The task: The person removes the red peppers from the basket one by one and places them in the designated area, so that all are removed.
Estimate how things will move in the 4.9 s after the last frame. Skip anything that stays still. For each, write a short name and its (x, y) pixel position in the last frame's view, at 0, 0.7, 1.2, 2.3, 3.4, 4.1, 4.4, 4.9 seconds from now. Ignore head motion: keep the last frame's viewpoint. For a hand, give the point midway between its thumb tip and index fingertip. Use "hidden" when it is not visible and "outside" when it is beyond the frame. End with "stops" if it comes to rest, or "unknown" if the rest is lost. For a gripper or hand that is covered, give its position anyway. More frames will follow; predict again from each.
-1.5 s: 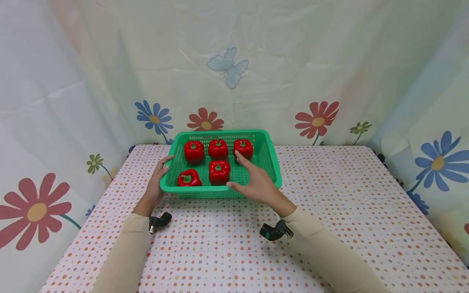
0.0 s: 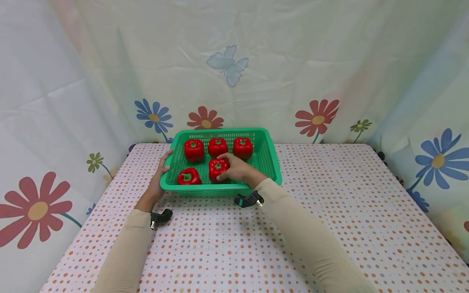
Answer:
red bell pepper: (218, 170) (220, 166) (243, 147) (286, 148) stops
right hand: (227, 168) (228, 164) (252, 144) (296, 142) (236, 145) (200, 170) (197, 173) (195, 174)

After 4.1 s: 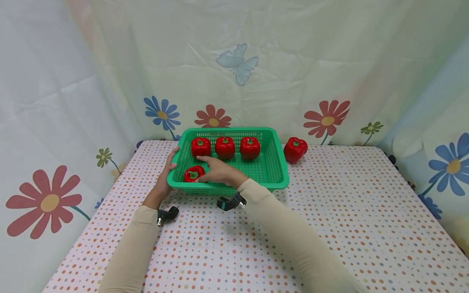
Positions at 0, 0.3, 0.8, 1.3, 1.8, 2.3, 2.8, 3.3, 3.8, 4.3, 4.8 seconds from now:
red bell pepper: (194, 175) (193, 174) (192, 174) (192, 174) (194, 171) (194, 166) (222, 157) (260, 151) (301, 150) (324, 155) (322, 159)
right hand: (207, 169) (204, 172) (202, 173) (204, 173) (205, 170) (203, 165) (230, 155) (271, 149) (312, 146) (337, 151) (336, 154)

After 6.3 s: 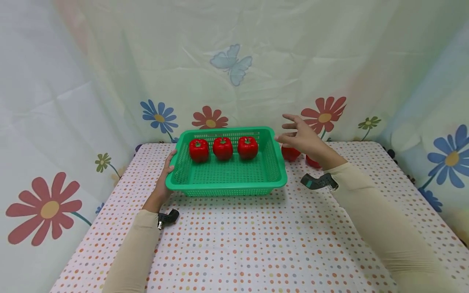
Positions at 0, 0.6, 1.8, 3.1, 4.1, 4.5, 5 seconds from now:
red bell pepper: (248, 147) (248, 147) (246, 148) (242, 149) (269, 135) (310, 131) (351, 143)
right hand: (290, 126) (260, 136) (254, 145) (253, 147) (280, 131) (320, 126) (364, 135)

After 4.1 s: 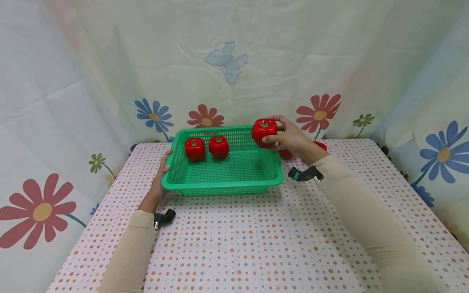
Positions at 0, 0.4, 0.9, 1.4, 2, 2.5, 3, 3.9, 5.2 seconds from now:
red bell pepper: (265, 133) (306, 129) (345, 140) (345, 151) stops
right hand: (276, 129) (316, 123) (358, 132) (357, 144) (360, 147) (362, 141) (309, 124) (235, 136) (228, 144)

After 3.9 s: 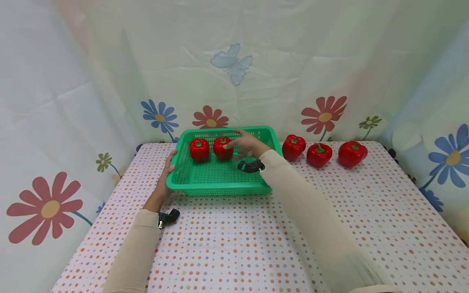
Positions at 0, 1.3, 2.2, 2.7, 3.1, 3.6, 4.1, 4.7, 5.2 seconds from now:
red bell pepper: (223, 147) (221, 149) (221, 150) (222, 146) (225, 142) (250, 139) (282, 145) (305, 156) (299, 170)
right hand: (239, 137) (233, 145) (229, 148) (229, 145) (232, 139) (258, 135) (290, 141) (314, 150) (309, 164)

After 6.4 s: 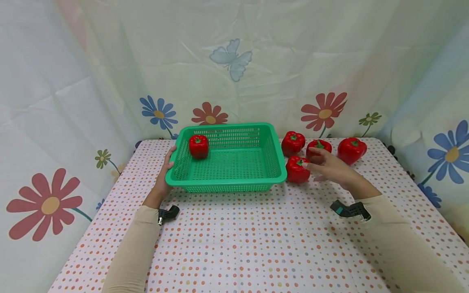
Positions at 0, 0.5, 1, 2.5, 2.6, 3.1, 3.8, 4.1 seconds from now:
right hand: (317, 156) (287, 132) (219, 136) (207, 142) (206, 143) (206, 145) (206, 141) (206, 141)

